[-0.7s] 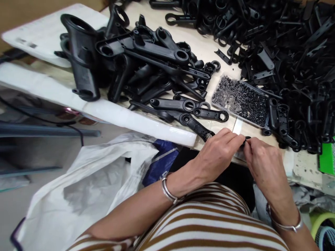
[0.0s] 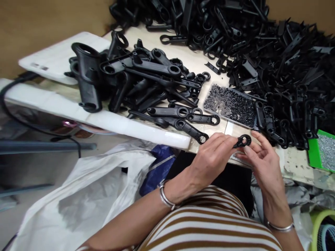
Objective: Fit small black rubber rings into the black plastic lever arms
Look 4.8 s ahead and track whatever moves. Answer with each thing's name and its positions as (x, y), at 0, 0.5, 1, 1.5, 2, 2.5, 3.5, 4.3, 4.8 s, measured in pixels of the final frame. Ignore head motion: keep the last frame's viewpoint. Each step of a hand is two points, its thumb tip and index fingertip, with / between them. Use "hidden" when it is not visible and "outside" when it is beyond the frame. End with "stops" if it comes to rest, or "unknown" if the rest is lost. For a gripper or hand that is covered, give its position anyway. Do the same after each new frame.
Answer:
black plastic lever arm: (238, 143) (240, 143) (285, 124) (284, 127) hidden hidden hidden hidden hidden
black plastic lever arm: (192, 131) (192, 131) (192, 131) (196, 139) (222, 140) (223, 142) (221, 143) (225, 141) (225, 141)
left hand: (236, 148)/(240, 145) (238, 150)/(243, 148) (199, 135)/(208, 133) (192, 129)/(195, 139) (215, 133)/(218, 142) (218, 144)/(222, 143) (218, 143)/(219, 147) (213, 122)/(213, 130) (221, 108)/(222, 116)
right hand: (245, 146)/(251, 134) (241, 144)/(244, 133) (290, 121)/(285, 104) (288, 122)/(285, 108) (257, 141)/(251, 133) (243, 147)/(239, 143) (230, 150)/(229, 154) (247, 121)/(242, 120) (242, 118)/(240, 121)

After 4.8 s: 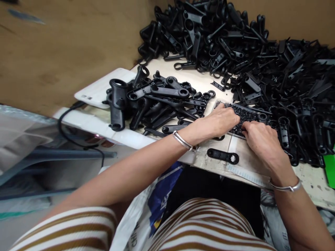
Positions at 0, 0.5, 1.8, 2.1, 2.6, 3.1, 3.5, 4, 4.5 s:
small black pin with spring: hidden (245, 128) (252, 144) (250, 145) (247, 146) (248, 148) (246, 150) (245, 151) (246, 160)
left hand: (226, 122)/(227, 130) (232, 121)/(236, 125) (254, 145)/(248, 141) (253, 148)/(248, 143) (251, 150)/(245, 144) (249, 150)/(247, 147) (242, 150)/(250, 153) (241, 152)/(249, 156) (220, 161)/(227, 160)
right hand: (247, 131)/(244, 134) (249, 128)/(245, 131) (257, 148)/(257, 145) (250, 151)/(253, 146) (250, 152)/(252, 146) (251, 152)/(247, 149) (249, 152)/(245, 149) (245, 152)/(243, 152) (249, 162)/(248, 164)

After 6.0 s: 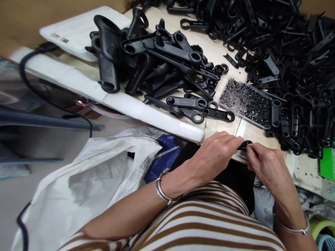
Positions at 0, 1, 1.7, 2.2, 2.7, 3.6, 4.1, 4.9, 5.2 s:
black plastic lever arm: (241, 145) (251, 149) (265, 154) (315, 121) hidden hidden hidden hidden hidden
black plastic lever arm: (219, 114) (219, 114) (219, 114) (219, 114) (223, 116) (239, 134) (243, 137) stops
left hand: (235, 147)/(240, 148) (245, 153)/(250, 151) (245, 159)/(251, 151) (214, 112)/(217, 114) (216, 115)/(215, 124) (235, 136)/(233, 143) (237, 139)/(236, 147) (228, 142)/(227, 148) (224, 106)/(224, 116)
right hand: (248, 150)/(247, 158) (254, 151)/(257, 138) (273, 151)/(273, 134) (323, 119)/(318, 102) unknown

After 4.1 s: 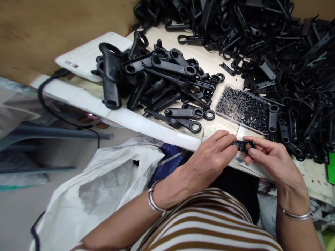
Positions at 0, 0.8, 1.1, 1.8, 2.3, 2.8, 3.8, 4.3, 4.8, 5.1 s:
small black pin with spring: hidden hidden hidden hidden (263, 117) (265, 122) (260, 126) (260, 125) (258, 122) (259, 125)
left hand: (233, 148)/(233, 156) (226, 150)/(226, 156) (220, 115)/(220, 124) (235, 108)/(233, 117) (243, 105)/(241, 113) (244, 107)/(243, 114) (261, 128)/(259, 122) (253, 117)/(253, 114) (253, 126)/(261, 119) (253, 128)/(259, 123)
right hand: (247, 150)/(241, 138) (254, 136)/(250, 133) (252, 118)/(248, 121) (257, 116)/(251, 120) (263, 117)/(261, 116) (267, 124)/(266, 121) (261, 127)/(262, 125) (261, 126)/(262, 122) (260, 123)/(261, 121) (260, 127)/(260, 124)

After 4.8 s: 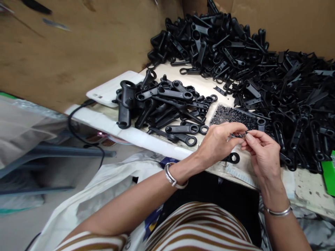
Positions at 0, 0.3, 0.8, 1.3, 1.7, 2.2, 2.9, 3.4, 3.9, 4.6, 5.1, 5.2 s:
black plastic lever arm: (229, 158) (229, 158) (229, 158) (229, 158) (229, 158) (229, 158) (227, 160) (228, 161) (227, 161) (226, 161) (233, 163) (234, 164)
small black pin with spring: (244, 134) (245, 137) (243, 142) (242, 143) (240, 145) (241, 145) (239, 162) hidden hidden hidden hidden hidden
left hand: (241, 138)/(246, 132) (240, 140)/(245, 135) (241, 142)/(242, 135) (240, 146)/(241, 139) (238, 147)/(241, 140) (237, 147)/(242, 142) (219, 161)/(227, 157) (222, 164)/(227, 162) (222, 164)/(226, 164) (221, 161)/(227, 162) (226, 168)/(230, 166) (228, 170)/(232, 167)
right hand: (246, 135)/(247, 133) (245, 139)/(246, 136) (243, 146)/(244, 142) (241, 148)/(242, 145) (240, 148)/(240, 145) (241, 148)/(238, 147) (242, 163)/(239, 165) (235, 165)/(234, 170) (237, 163)/(238, 175) (239, 164)/(233, 169) (241, 166)/(247, 152) (238, 166)/(244, 153)

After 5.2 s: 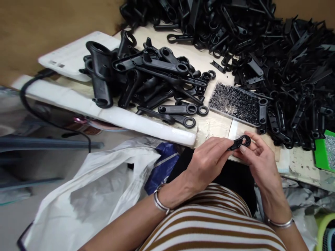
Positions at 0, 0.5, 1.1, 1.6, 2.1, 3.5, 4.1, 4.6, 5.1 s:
black plastic lever arm: (237, 144) (236, 147) (290, 109) (284, 118) hidden hidden hidden hidden hidden
black plastic lever arm: (177, 109) (177, 109) (177, 109) (177, 109) (171, 108) (224, 132) (226, 134) (223, 135) (223, 135)
left hand: (232, 149)/(236, 147) (236, 154)/(239, 150) (191, 118)/(195, 118) (200, 118)/(202, 121) (200, 111)/(202, 119) (218, 121)/(217, 125) (222, 135)/(218, 134) (221, 122)/(216, 129) (229, 106)/(227, 115)
right hand: (241, 146)/(246, 134) (241, 145)/(242, 135) (294, 114)/(287, 96) (289, 115)/(281, 104) (259, 128)/(256, 120) (234, 140)/(239, 153) (239, 107)/(235, 110) (262, 114)/(258, 115) (244, 113)/(243, 119)

